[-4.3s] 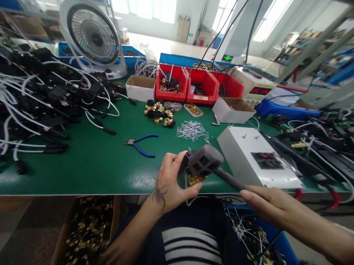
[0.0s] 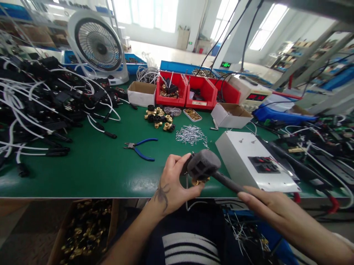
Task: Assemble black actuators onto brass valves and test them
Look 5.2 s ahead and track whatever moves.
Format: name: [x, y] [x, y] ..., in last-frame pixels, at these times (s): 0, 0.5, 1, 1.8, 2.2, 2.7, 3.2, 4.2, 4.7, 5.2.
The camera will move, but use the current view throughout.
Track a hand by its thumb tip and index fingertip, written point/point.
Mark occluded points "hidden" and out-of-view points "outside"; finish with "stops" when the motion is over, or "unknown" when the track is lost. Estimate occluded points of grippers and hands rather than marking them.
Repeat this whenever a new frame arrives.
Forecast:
black rubber mallet: hidden hidden [214, 156] [164, 143] stops
black actuator with brass valve: [192, 174] [196, 168] [184, 165] [226, 173] [247, 181] [227, 184] [234, 192] [240, 200] [243, 202] [237, 195]
left hand: [202, 184]/[193, 154] [201, 184]/[192, 153] [191, 175]/[177, 152] [227, 189]/[224, 179] [235, 190]/[243, 186] [221, 165]/[223, 169] [245, 190]/[227, 173] [266, 223]/[235, 177] [266, 226]/[236, 179] [238, 183]/[231, 180]

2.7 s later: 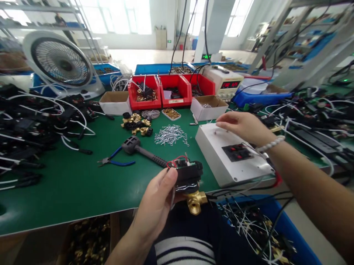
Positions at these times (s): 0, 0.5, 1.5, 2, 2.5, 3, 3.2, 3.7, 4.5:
black actuator with brass valve: [189, 181] [189, 190] [195, 196] [197, 198] [193, 192] [192, 190] [188, 184] [187, 185] [157, 200]
left hand: [176, 164]/[189, 166] [191, 187]/[188, 170] [215, 216]/[191, 174] [216, 219]/[192, 176] [187, 181]/[193, 177] [180, 173]/[193, 171] [177, 171]/[186, 167] [170, 170]/[189, 174] [160, 183]/[182, 182]
right hand: [214, 125]/[216, 126] [212, 124]/[215, 132] [210, 128]/[212, 132] [211, 129]/[213, 132] [211, 130]/[212, 132] [210, 130]/[211, 132] [210, 130]/[211, 132] [209, 131]/[211, 131] [208, 125]/[212, 130]

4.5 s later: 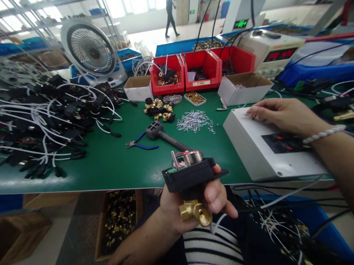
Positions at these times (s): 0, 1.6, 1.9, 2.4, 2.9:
black actuator with brass valve: [192, 184] [195, 157] [199, 161] stops
left hand: [196, 167]/[220, 169] [180, 147]/[195, 146] stops

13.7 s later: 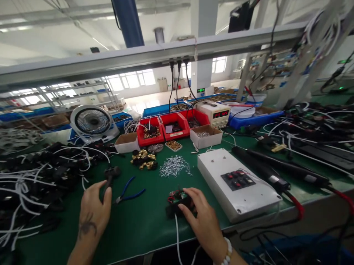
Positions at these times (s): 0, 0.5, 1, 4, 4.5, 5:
blue-handled cutting pliers: [127, 194] hidden hidden hidden hidden [223, 241]
right hand: [183, 204]/[181, 190] [171, 219]/[178, 196] [190, 221]/[183, 202] unknown

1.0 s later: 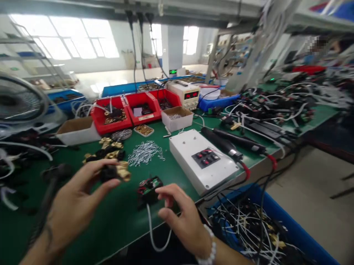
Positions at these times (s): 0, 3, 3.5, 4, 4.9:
brass valve with black collar: hidden hidden hidden [120, 213] [112, 246]
blue-handled cutting pliers: hidden hidden hidden [192, 214] [163, 227]

